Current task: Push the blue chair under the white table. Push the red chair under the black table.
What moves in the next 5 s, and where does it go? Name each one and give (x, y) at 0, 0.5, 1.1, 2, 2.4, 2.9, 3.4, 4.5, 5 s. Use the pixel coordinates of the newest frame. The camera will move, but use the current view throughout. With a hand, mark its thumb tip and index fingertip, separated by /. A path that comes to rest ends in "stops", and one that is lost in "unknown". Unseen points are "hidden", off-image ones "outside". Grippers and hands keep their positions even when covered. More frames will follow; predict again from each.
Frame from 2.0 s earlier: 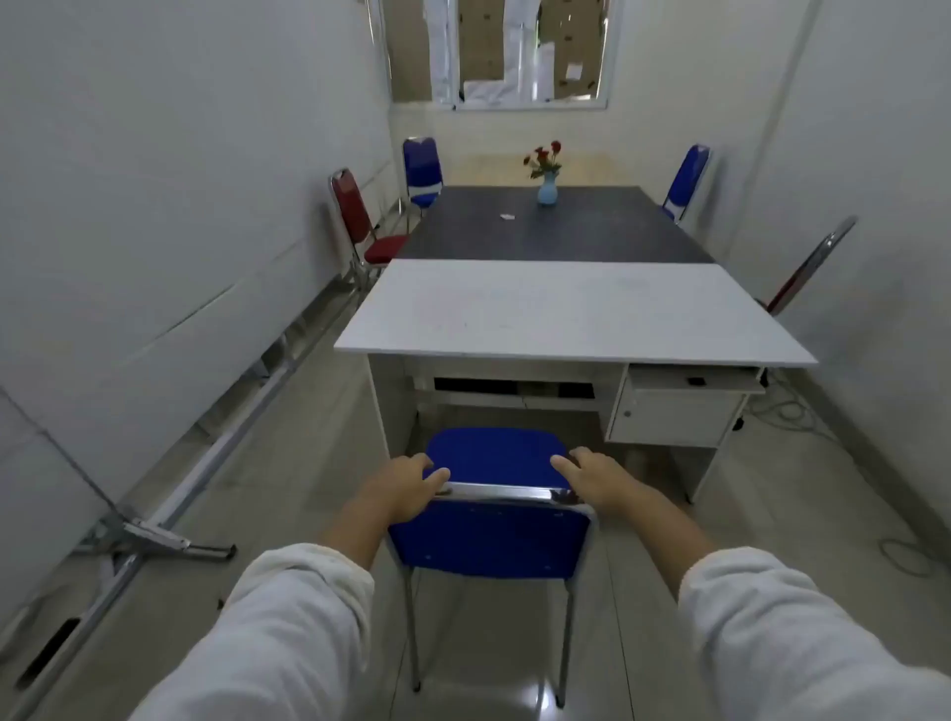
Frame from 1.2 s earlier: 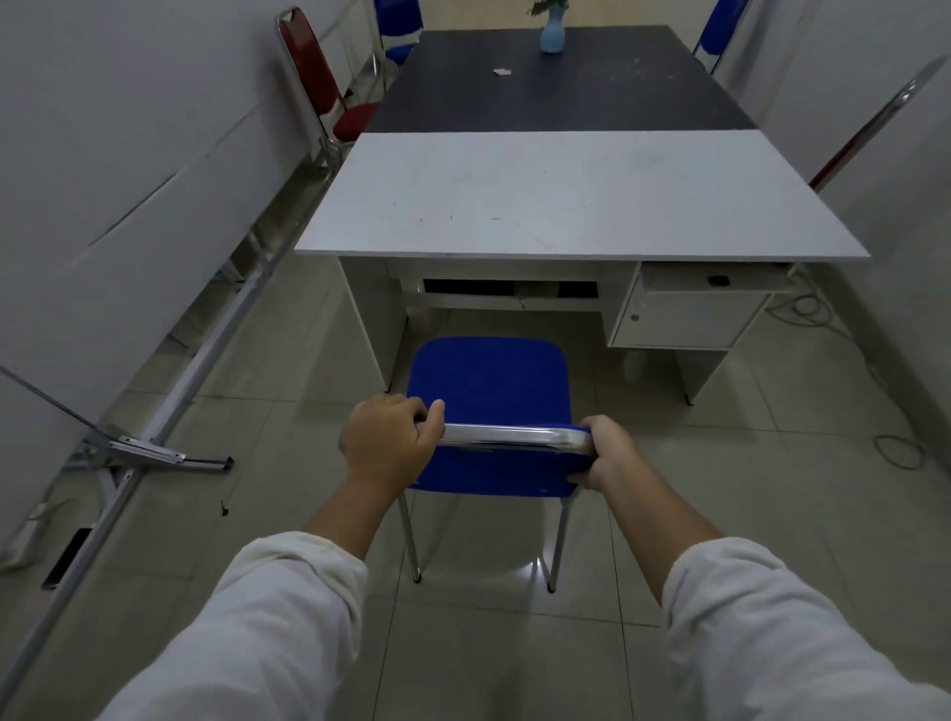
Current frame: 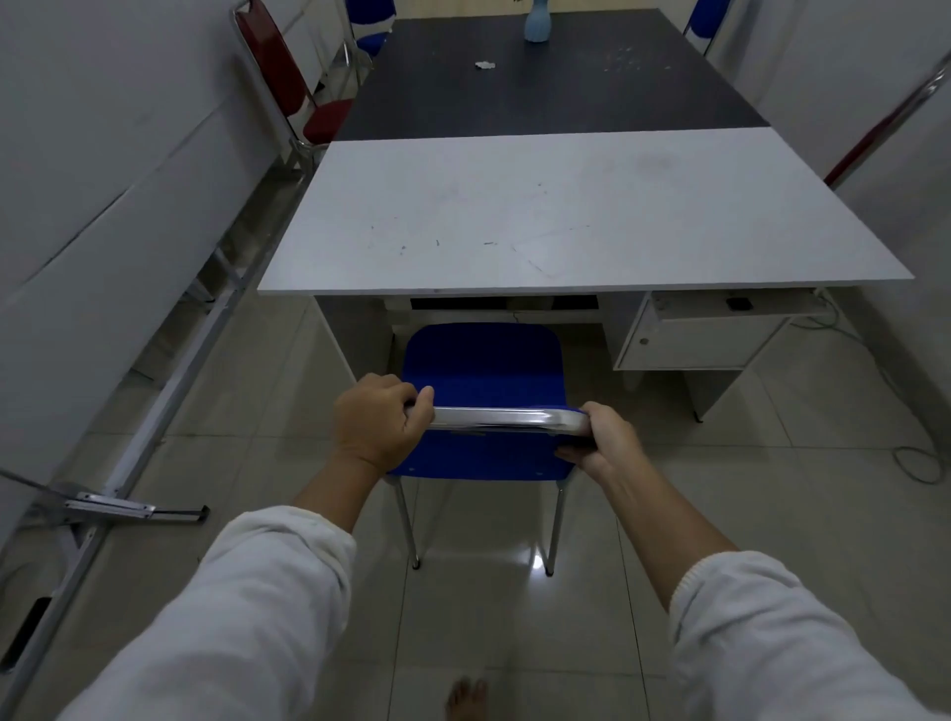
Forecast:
blue padded chair with chrome frame: (487, 434) (495, 390) (494, 384) (487, 376) (498, 373) (474, 364) (483, 359) (463, 369) (463, 369)
left hand: (424, 384)/(411, 410) (441, 290)/(427, 326) (447, 268)/(433, 300) (448, 251)/(437, 276) (461, 252)/(450, 275) (433, 238)/(420, 260) (442, 238)/(429, 262) (220, 177)/(220, 179) (114, 132)/(113, 127)
right hand: (573, 411)/(571, 412) (569, 326)/(569, 324) (569, 308)/(571, 305) (559, 299)/(555, 294) (564, 291)/(559, 287) (541, 291)/(537, 283) (543, 284)/(538, 279) (312, 157)/(340, 152) (187, 109)/(215, 102)

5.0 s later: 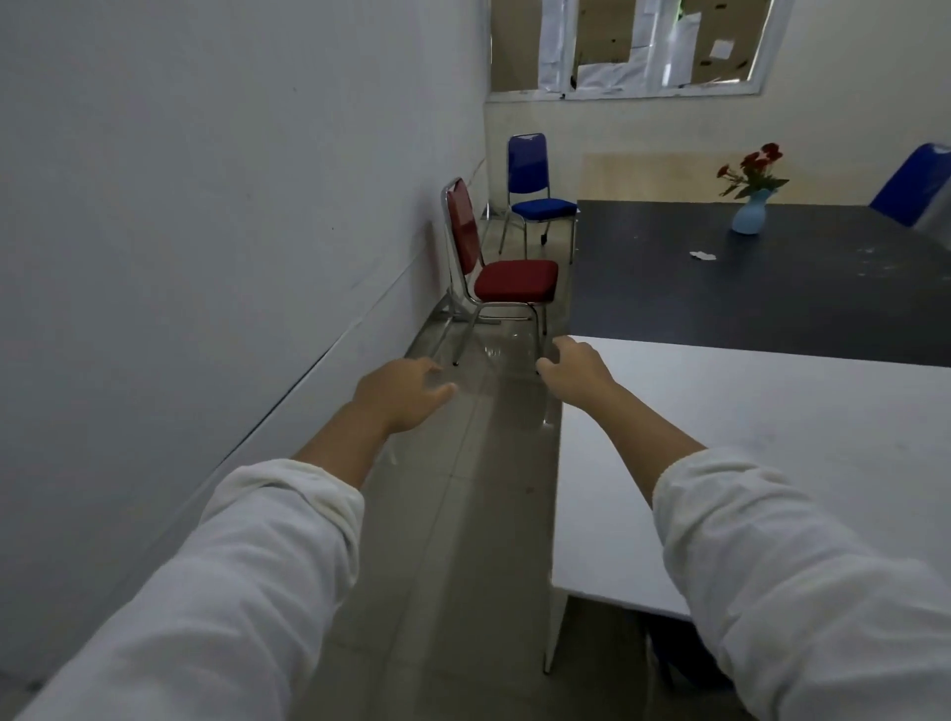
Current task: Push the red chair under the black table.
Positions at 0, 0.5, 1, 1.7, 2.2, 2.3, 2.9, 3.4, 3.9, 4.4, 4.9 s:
red padded chair with chrome frame: (496, 275) (496, 275) (496, 275) (496, 275) (496, 275) (496, 275) (490, 253) (497, 252) (514, 245) (513, 237) (513, 237)
left hand: (455, 385)/(437, 367) (402, 289)/(392, 283) (380, 228)/(376, 225) (410, 185)/(407, 187) (432, 175)/(429, 181) (439, 175)/(438, 181) (455, 182)/(452, 186) (463, 191)/(458, 192) (481, 198)/(474, 200) (481, 191)/(467, 192) (484, 195)/(479, 195)
right hand: (538, 358)/(555, 343) (463, 277)/(478, 270) (431, 234)/(442, 232) (445, 190)/(453, 189) (451, 195)/(459, 195) (450, 195)/(459, 195) (436, 204)/(459, 198) (448, 209)/(465, 202) (480, 216)/(485, 203) (479, 199)/(493, 202) (486, 202)/(494, 202)

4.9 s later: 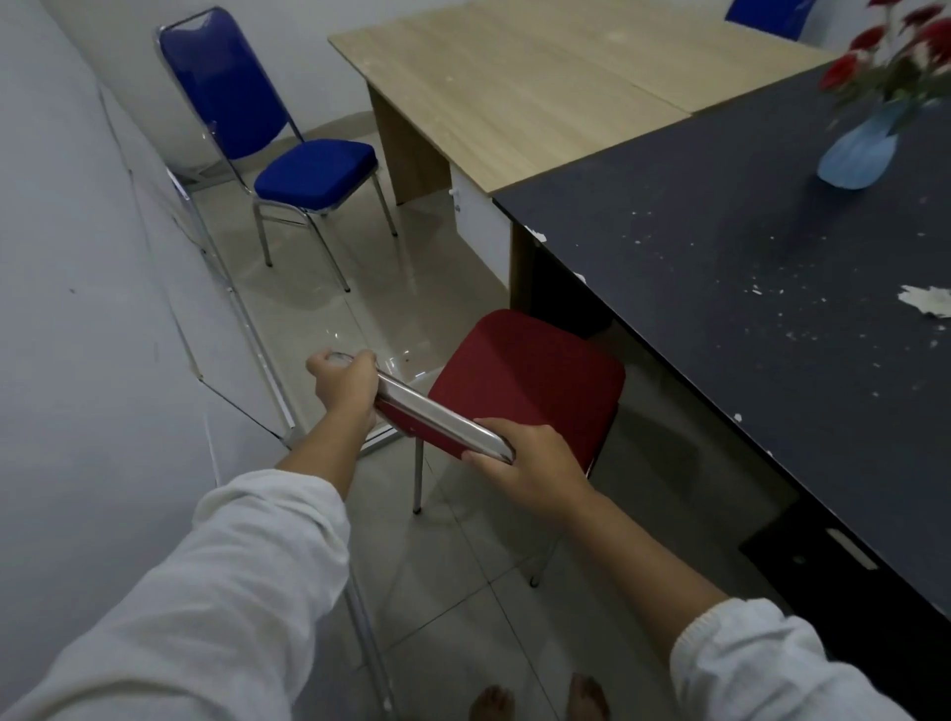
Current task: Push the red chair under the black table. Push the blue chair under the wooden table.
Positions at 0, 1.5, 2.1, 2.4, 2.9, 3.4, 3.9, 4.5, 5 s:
red padded chair with chrome frame: (490, 404) (624, 358) (632, 360) (645, 369) (587, 320) hidden hidden hidden hidden
left hand: (370, 358)/(334, 352) (597, 258)/(567, 246) (599, 260)/(564, 247) (606, 262)/(573, 253) (445, 177)/(419, 168) (310, 105)/(292, 105) (259, 52)/(244, 60) (172, 44)/(159, 55) (141, 30)/(131, 37)
right hand: (465, 448)/(470, 411) (662, 348)/(674, 334) (688, 344)/(672, 344) (695, 300)/(676, 329) (513, 172)/(510, 182) (353, 88)/(361, 97) (311, 44)/(316, 51) (248, 47)/(255, 51) (220, 55)/(230, 62)

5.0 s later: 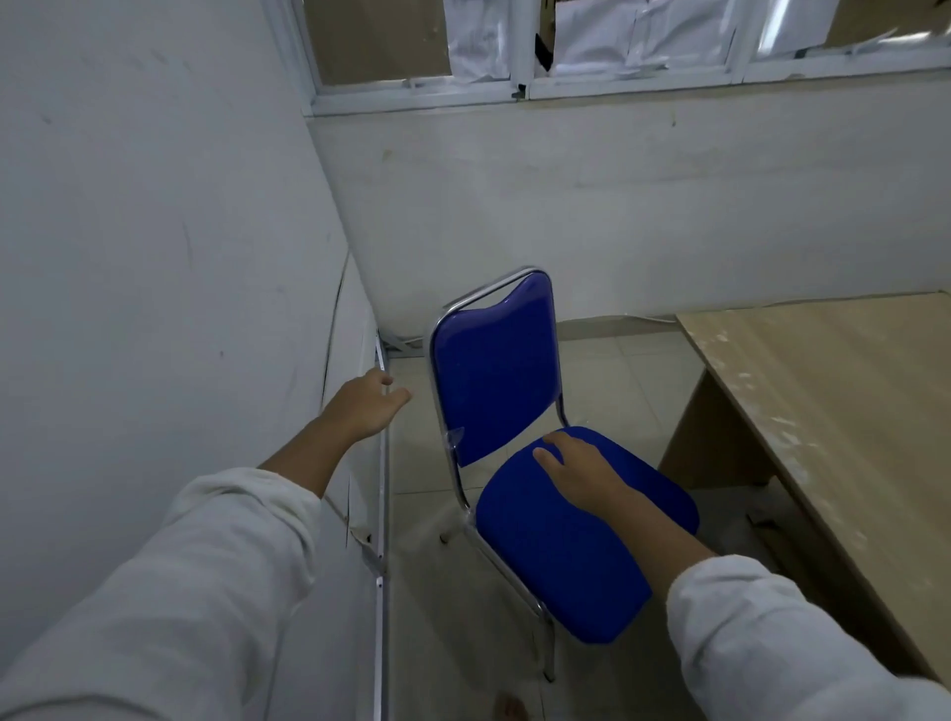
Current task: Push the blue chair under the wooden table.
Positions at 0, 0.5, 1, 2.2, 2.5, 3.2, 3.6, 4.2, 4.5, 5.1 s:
blue padded chair with chrome frame: (528, 468) (528, 468) (543, 466) (636, 533) (659, 546) (668, 536) (685, 554) (698, 568) (731, 580) (736, 562)
left hand: (411, 387)/(390, 374) (436, 306)/(422, 304) (467, 309)/(473, 289) (567, 408)/(558, 376) (604, 414)/(588, 392) (614, 364)/(617, 370) (659, 397)/(645, 408) (683, 442)/(686, 420) (728, 450)/(730, 421) (773, 436)/(761, 414)
right hand: (538, 447)/(544, 435) (489, 386)/(484, 405) (453, 376)/(446, 398) (554, 474)/(543, 501) (592, 502)/(579, 535) (571, 442)/(606, 410) (641, 487)/(665, 443) (708, 509)/(725, 520) (780, 518)/(805, 535) (823, 513)/(842, 525)

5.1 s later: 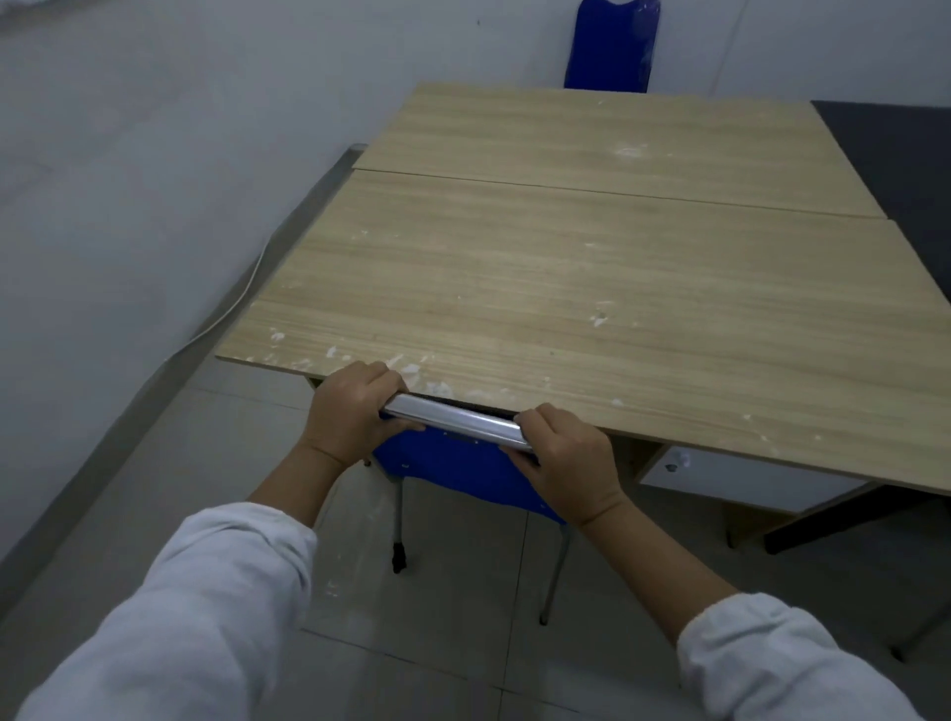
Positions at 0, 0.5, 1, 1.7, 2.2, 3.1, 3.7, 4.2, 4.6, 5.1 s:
blue padded chair with chrome frame: (468, 458) (485, 437) (484, 432) outside stops
left hand: (423, 414)/(394, 400) (422, 416)/(409, 397) (445, 401)/(416, 395) (203, 312)/(205, 284) (61, 211)/(56, 195) (96, 80)/(99, 74) (217, 16)/(221, 18) outside outside outside
right hand: (508, 435)/(522, 429) (535, 425)/(532, 413) (515, 420)/(534, 409) (291, 271)/(314, 295) (168, 185)/(196, 190) (160, 77)/(185, 77) (252, 16)/(270, 16) outside outside outside

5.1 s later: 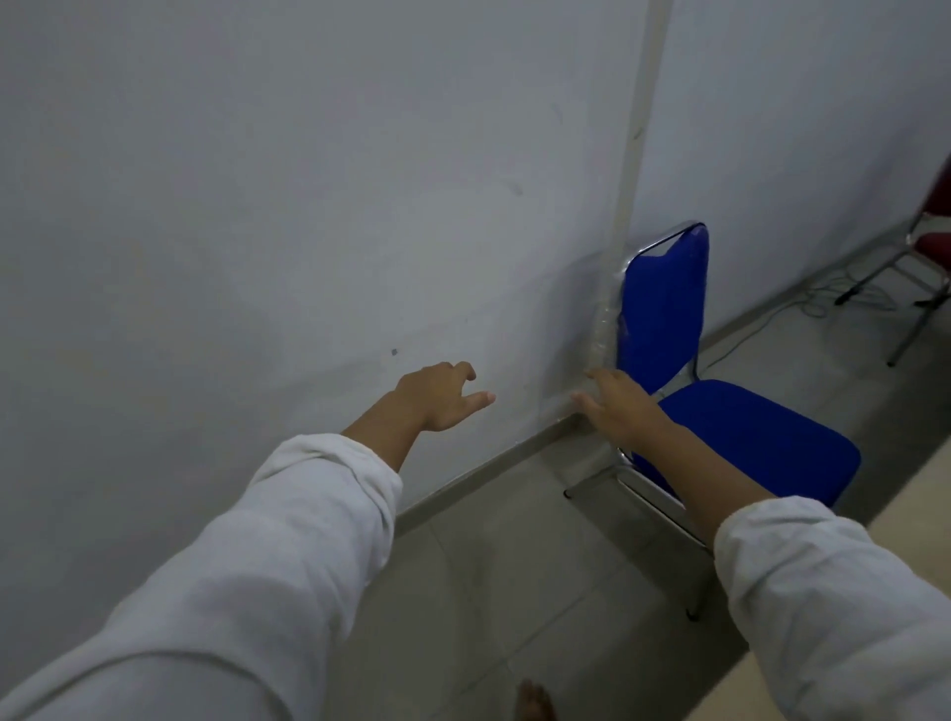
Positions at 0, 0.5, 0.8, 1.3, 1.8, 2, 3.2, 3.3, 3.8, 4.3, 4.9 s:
blue padded chair with plastic wrap: (706, 409) (706, 409) (706, 409) (688, 379) (730, 398) (749, 410) (808, 427) (813, 434) (842, 464) (869, 474) (911, 470)
left hand: (492, 392)/(470, 373) (573, 288)/(558, 287) (617, 253)/(607, 260) (656, 240)/(650, 256) (695, 276)/(691, 283) (723, 288)/(716, 299) (812, 287)/(806, 290) (825, 290)/(820, 293) (910, 314)/(894, 320) (943, 319)/(935, 328) outside
right hand: (574, 393)/(589, 377) (604, 321)/(619, 317) (608, 301)/(643, 288) (607, 285)/(657, 267) (643, 313)/(690, 286) (667, 338)/(711, 303) (790, 321)/(805, 347) (796, 323)/(812, 348) (864, 362)/(835, 370) (891, 391)/(856, 385) (937, 365)/(906, 367)

